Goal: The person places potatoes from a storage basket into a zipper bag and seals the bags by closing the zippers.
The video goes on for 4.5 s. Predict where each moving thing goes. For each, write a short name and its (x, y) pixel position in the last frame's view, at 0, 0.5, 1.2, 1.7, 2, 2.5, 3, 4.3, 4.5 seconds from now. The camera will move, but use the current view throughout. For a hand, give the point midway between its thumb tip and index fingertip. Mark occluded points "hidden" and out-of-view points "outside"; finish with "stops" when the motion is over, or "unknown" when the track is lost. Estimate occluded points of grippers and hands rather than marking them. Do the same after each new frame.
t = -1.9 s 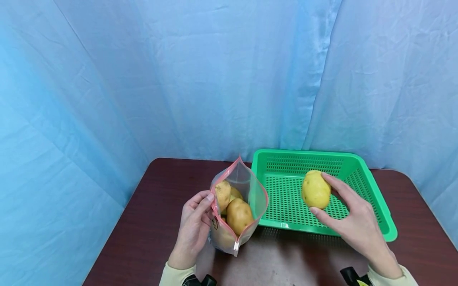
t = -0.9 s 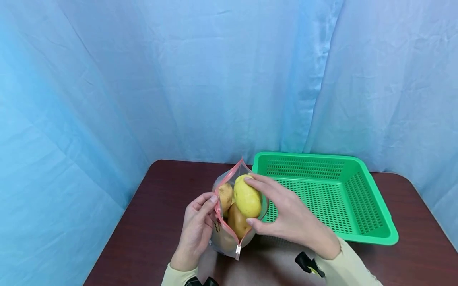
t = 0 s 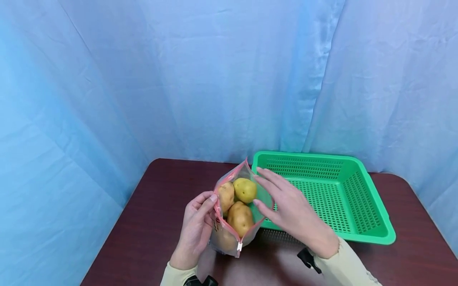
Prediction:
yellow potato: (245, 190) (245, 190) (245, 190) (245, 190) (241, 189) (230, 182) (212, 178) (201, 199) (201, 198)
clear Toy Story zipper bag: (238, 214) (237, 213) (235, 214) (235, 214) (235, 213) (228, 208) (223, 203) (217, 219) (218, 220)
left hand: (220, 196) (219, 196) (215, 168) (241, 155) (246, 162) (221, 158) (196, 162) (174, 183) (177, 180)
right hand: (258, 189) (269, 193) (269, 194) (272, 197) (276, 198) (272, 200) (266, 211) (271, 206) (272, 205)

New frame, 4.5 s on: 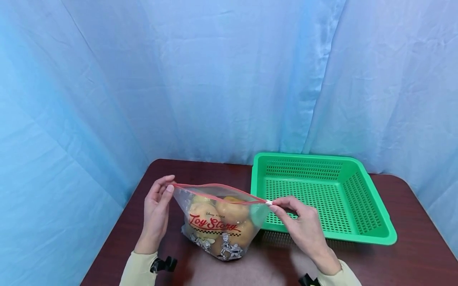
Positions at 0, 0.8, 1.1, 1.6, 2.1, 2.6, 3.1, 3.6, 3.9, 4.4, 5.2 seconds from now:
left hand: (178, 181) (261, 195) (273, 203) (269, 204) (262, 204) (260, 205) (257, 205) (253, 205) (251, 206) (248, 206) (243, 204)
right hand: (274, 206) (273, 206) (273, 205) (271, 206) (269, 206) (267, 206) (268, 207) (261, 209) stops

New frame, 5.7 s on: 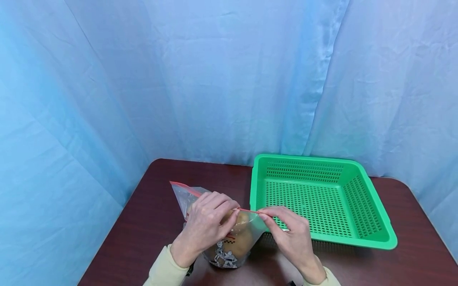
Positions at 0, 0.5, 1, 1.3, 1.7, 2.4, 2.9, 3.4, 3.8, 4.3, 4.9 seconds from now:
left hand: (242, 207) (237, 206) (233, 204) (231, 205) (229, 205) (226, 205) (225, 205) (221, 205) (220, 205) (217, 206) (215, 205)
right hand: (263, 213) (263, 214) (263, 213) (264, 214) (264, 214) (266, 214) (271, 212) stops

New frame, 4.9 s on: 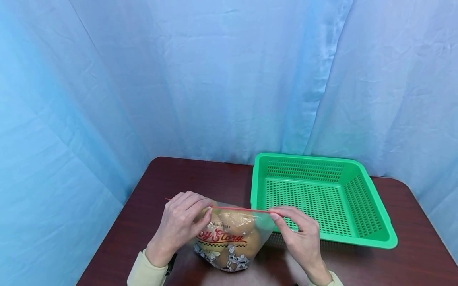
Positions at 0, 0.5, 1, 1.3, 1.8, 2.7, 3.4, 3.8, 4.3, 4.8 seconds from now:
left hand: (216, 203) (211, 204) (207, 203) (205, 202) (201, 202) (195, 200) (191, 200) (190, 199) (188, 199) (185, 199)

